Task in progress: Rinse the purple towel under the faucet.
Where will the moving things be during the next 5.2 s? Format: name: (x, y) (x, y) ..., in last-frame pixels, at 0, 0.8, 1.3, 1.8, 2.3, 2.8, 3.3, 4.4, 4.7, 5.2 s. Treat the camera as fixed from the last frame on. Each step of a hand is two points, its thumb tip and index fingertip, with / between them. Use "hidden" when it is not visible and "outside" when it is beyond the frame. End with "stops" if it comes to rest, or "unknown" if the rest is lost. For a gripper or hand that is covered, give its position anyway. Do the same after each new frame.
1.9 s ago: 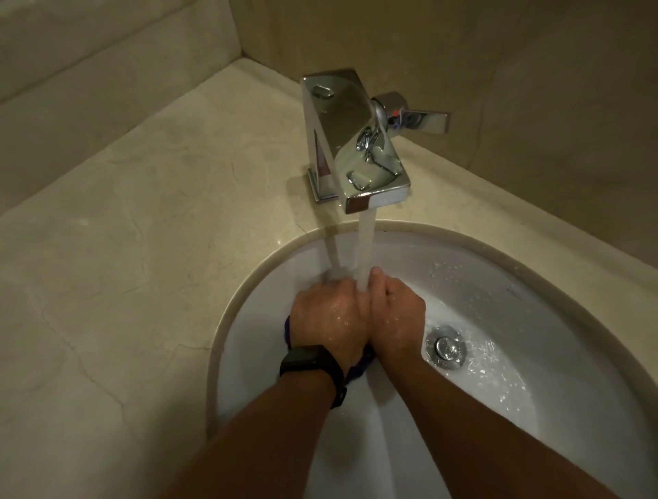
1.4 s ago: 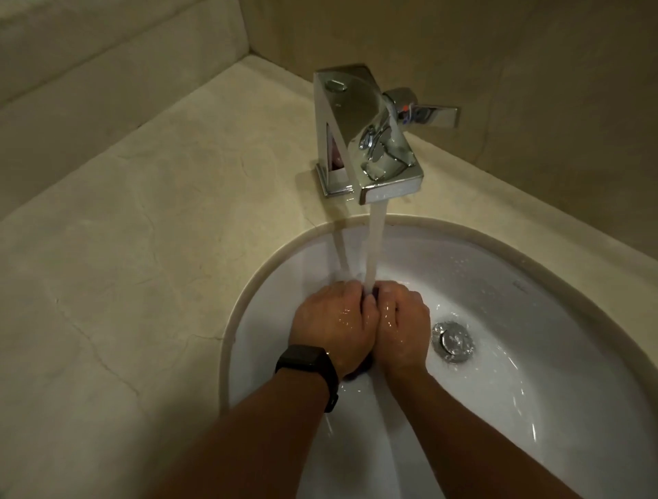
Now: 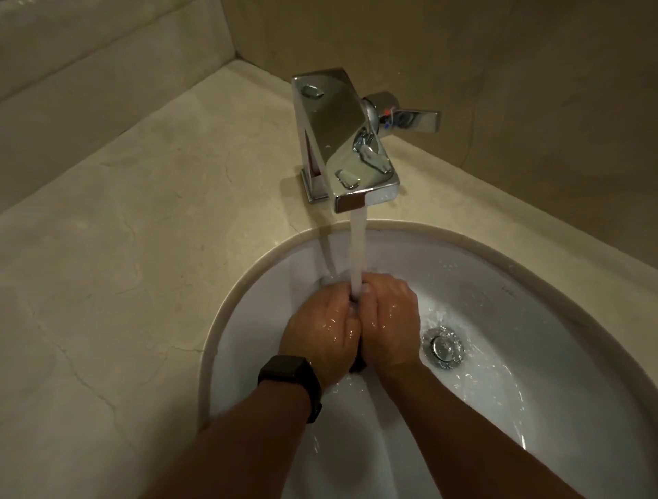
purple towel: (358, 362) (367, 355) (353, 293) (359, 353) (365, 346) (368, 368) (366, 365) (362, 369) (364, 366) (368, 319)
left hand: (357, 302)/(362, 294) (361, 300)/(348, 282) (357, 296)/(358, 279) (361, 271)/(356, 290) (360, 292)/(351, 289) (376, 324)/(369, 294) (373, 305)/(372, 283) (359, 308)/(355, 287) (366, 304)/(366, 277) (376, 330)/(369, 284)
right hand: (368, 283)/(353, 291) (372, 268)/(363, 294) (345, 298)/(347, 274) (370, 273)/(362, 289) (372, 273)/(367, 299) (383, 289)/(361, 293) (381, 279)/(370, 299) (375, 277)/(370, 302) (370, 273)/(363, 292) (393, 265)/(363, 272)

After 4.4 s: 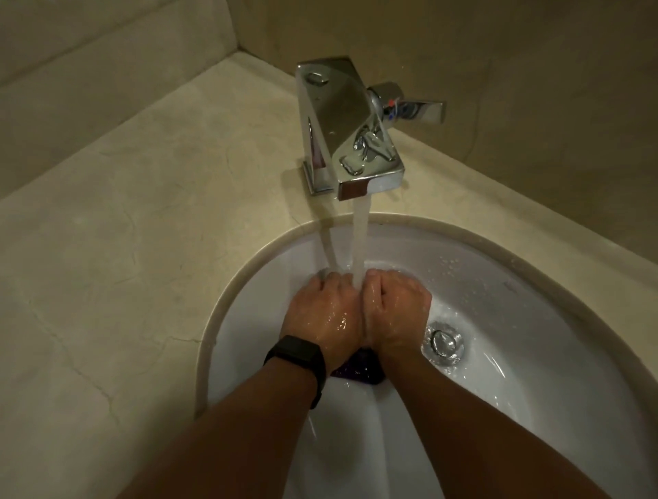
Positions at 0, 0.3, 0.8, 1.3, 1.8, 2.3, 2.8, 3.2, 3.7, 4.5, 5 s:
purple towel: (361, 363) (363, 361) (368, 313) (362, 373) (366, 363) (350, 366) (359, 359) (350, 375) (354, 368) (367, 363) (365, 360)
left hand: (359, 303)/(355, 281) (366, 298)/(366, 272) (376, 325)/(369, 278) (380, 319)/(371, 267) (377, 306)/(374, 274) (365, 290)/(358, 275) (359, 286)/(352, 280) (354, 305)/(350, 306) (357, 282)/(343, 292) (356, 291)/(350, 302) (366, 297)/(350, 301)
right hand: (375, 271)/(370, 296) (370, 267)/(363, 287) (393, 259)/(364, 266) (374, 258)/(365, 287) (382, 260)/(364, 264) (365, 289)/(357, 289) (378, 267)/(359, 285) (369, 287)/(359, 278) (358, 283)/(358, 293) (374, 287)/(376, 276) (373, 283)/(369, 294)

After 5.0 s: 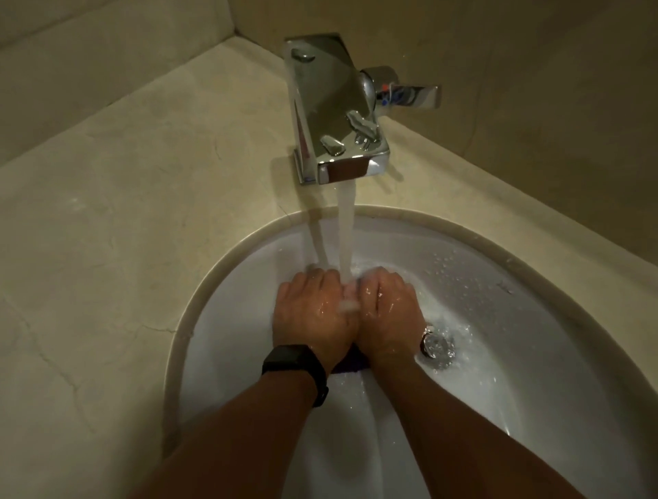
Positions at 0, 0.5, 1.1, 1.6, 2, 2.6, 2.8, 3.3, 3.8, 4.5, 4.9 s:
purple towel: (353, 359) (367, 274) (351, 352) (354, 347) (353, 294) (354, 363) (349, 359) (355, 294) (331, 337) (346, 307) (344, 313)
left hand: (357, 294)/(340, 298) (361, 277)/(346, 289) (357, 316)/(336, 275) (360, 308)/(343, 275) (363, 279)/(328, 269) (355, 262)/(359, 285) (342, 264)/(348, 287) (341, 242)/(342, 259) (343, 236)/(345, 251) (347, 250)/(351, 263) (347, 253)/(355, 263)
right hand: (365, 280)/(360, 292) (404, 256)/(383, 269) (357, 292)/(353, 293) (365, 259)/(355, 287) (383, 273)/(383, 265) (352, 273)/(342, 288) (360, 274)/(343, 292) (385, 242)/(360, 250) (354, 253)/(344, 263) (366, 252)/(338, 266) (354, 265)/(325, 274)

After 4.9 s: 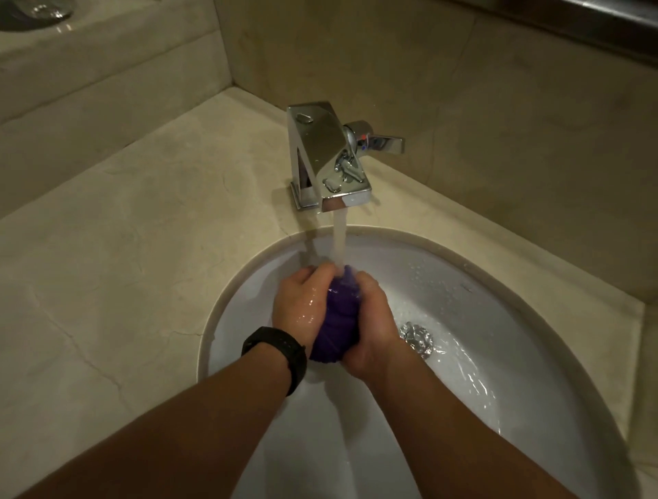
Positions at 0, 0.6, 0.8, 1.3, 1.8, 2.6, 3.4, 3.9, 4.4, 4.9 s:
purple towel: (338, 315) (334, 316) (333, 312) (334, 329) (338, 328) (340, 306) (336, 323) (325, 321) (332, 326) (331, 310)
left hand: (338, 265)/(345, 273) (324, 264)/(333, 277) (320, 258)/(330, 273) (346, 255)/(342, 272) (333, 266)/(338, 278) (314, 253)/(335, 270) (322, 265)/(334, 289) (317, 262)/(316, 288) (314, 250)/(311, 284) (345, 235)/(315, 262)
right hand: (344, 274)/(319, 284) (335, 269)/(326, 276) (332, 269)/(323, 282) (337, 259)/(321, 273) (349, 276)/(344, 296) (340, 248)/(321, 267) (350, 282)/(351, 305) (344, 267)/(334, 294) (410, 239)/(399, 243) (397, 206)/(394, 177)

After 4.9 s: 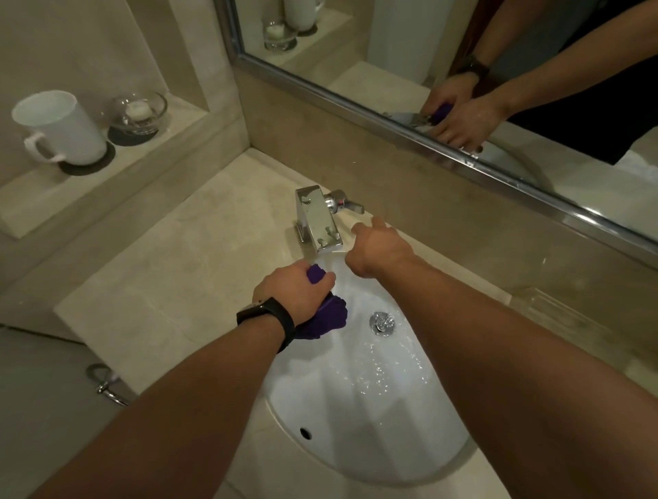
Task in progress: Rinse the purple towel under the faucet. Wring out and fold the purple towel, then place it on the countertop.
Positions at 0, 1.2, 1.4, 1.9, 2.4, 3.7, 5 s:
purple towel: (323, 307) (318, 310) (323, 309) (359, 285) (367, 249) (390, 328) (378, 289)
left hand: (329, 269)/(314, 282) (326, 268)/(308, 284) (332, 264)/(312, 281) (369, 225)/(358, 250) (370, 206)/(382, 243) (424, 220)/(428, 252) (381, 240)/(382, 255)
right hand: (357, 250)/(358, 229) (329, 266)/(340, 232) (337, 273)/(352, 240) (369, 222)/(336, 257) (394, 215)/(380, 219) (471, 243)/(443, 254) (422, 241)/(390, 256)

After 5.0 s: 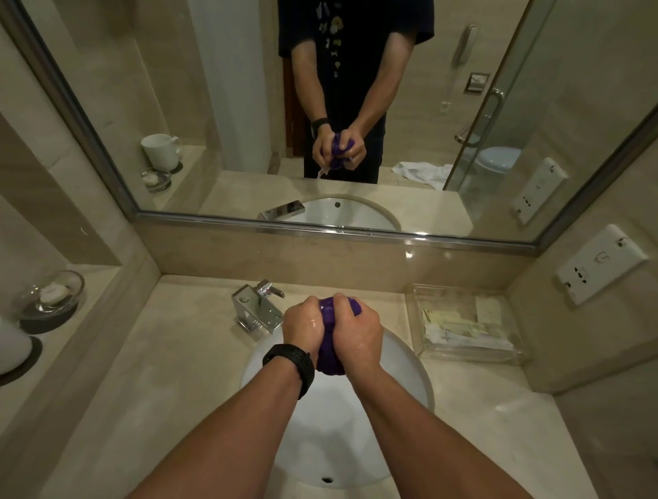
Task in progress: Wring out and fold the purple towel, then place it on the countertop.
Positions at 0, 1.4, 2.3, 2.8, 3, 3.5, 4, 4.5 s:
purple towel: (330, 335) (340, 322) (345, 313) (331, 262) (343, 254) (374, 228) (366, 239) (370, 207)
left hand: (317, 306)/(323, 315) (329, 286)/(343, 304) (343, 282)/(345, 257) (353, 202)/(337, 188) (346, 186)/(313, 196) (346, 231)/(317, 206) (394, 200)/(378, 189) (337, 120)/(367, 129)
right hand: (340, 296)/(328, 313) (357, 274)/(340, 278) (353, 238)/(330, 206) (333, 241)/(331, 253) (355, 216)/(346, 219) (335, 157)/(354, 173) (374, 99)/(386, 125) (372, 99)/(385, 143)

